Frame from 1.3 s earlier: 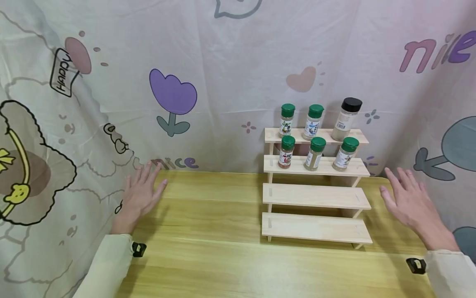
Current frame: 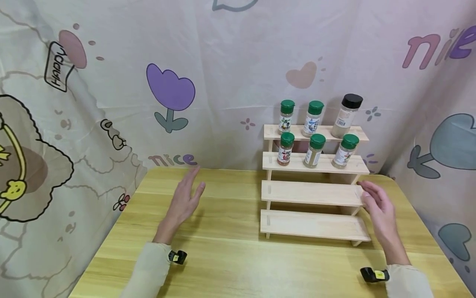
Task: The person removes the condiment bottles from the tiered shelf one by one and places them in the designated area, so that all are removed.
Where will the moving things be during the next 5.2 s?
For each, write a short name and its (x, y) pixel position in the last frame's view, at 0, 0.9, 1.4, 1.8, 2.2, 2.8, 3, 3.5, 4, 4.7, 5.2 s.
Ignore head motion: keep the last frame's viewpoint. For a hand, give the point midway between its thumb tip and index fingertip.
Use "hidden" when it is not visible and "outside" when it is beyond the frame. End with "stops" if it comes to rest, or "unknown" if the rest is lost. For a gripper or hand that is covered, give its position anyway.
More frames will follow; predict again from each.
green-capped spice bottle with red label: (285, 150) (285, 150) (285, 150) (285, 150) (285, 150) (286, 150) (286, 150) (280, 154) (267, 166) (250, 178) (241, 180)
left hand: (196, 176) (228, 173) (244, 159) (262, 149) (273, 142) (286, 138) (286, 138) (279, 143) (264, 155) (246, 170) (237, 172)

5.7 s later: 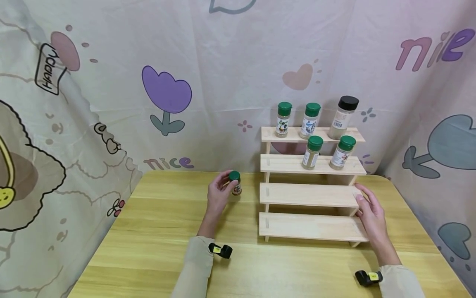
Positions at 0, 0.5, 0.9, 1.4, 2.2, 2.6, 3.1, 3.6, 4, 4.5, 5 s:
left hand: (230, 178) (232, 180) (234, 180) (226, 176) (231, 169) (246, 166) (275, 156) (293, 149) (306, 143) (314, 141) (313, 142)

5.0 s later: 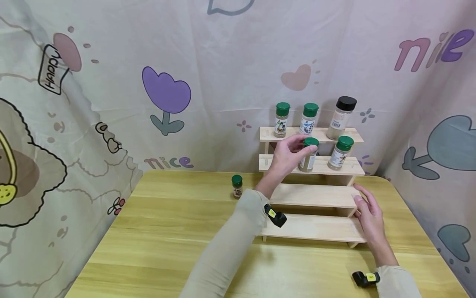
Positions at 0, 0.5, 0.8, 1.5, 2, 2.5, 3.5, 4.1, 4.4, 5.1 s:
green-capped bottle of olive-brown spice: (308, 155) (300, 159) (291, 163) (263, 174) (237, 180) (225, 177) (219, 183) (218, 186) stops
left hand: (310, 142) (301, 146) (290, 150) (260, 163) (232, 169) (218, 170) (212, 176) stops

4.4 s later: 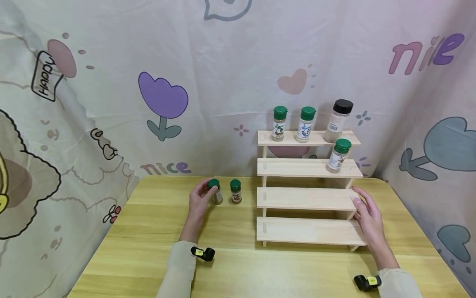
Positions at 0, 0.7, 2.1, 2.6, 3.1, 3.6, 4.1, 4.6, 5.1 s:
green-capped spice bottle with white label: (338, 156) (338, 156) (338, 156) (338, 156) (338, 156) (338, 156) (338, 155) (339, 159) (323, 168)
left hand: (209, 184) (207, 183) (253, 182) (288, 174) (314, 163) (333, 148) (342, 144) (344, 147) (328, 155)

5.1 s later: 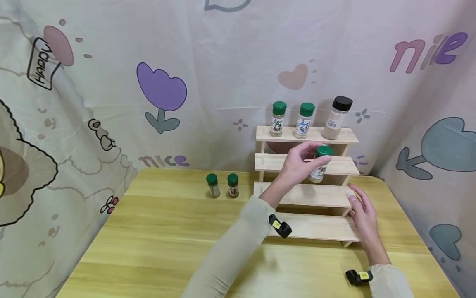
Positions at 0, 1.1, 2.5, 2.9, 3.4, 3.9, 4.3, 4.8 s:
green-capped spice bottle with white label: (320, 165) (273, 181) (196, 179) (194, 182) stops
left hand: (326, 152) (272, 173) (189, 171) (186, 174) (188, 177) (189, 179) (189, 178) (179, 170)

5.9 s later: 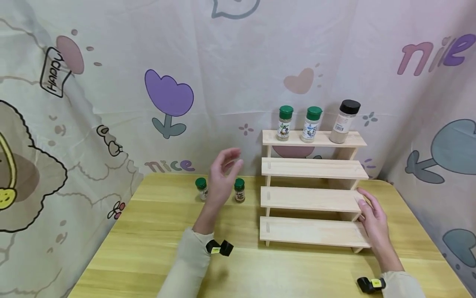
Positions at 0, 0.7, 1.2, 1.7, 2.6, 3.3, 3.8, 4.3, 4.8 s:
green-capped spice bottle with green-patterned label: (284, 123) (284, 123) (284, 123) (284, 123) (283, 126) (266, 147) (254, 168) (243, 189) (237, 203)
left hand: (235, 156) (261, 126) (272, 112) (282, 103) (284, 113) (264, 134) (251, 156) (239, 178) (233, 195)

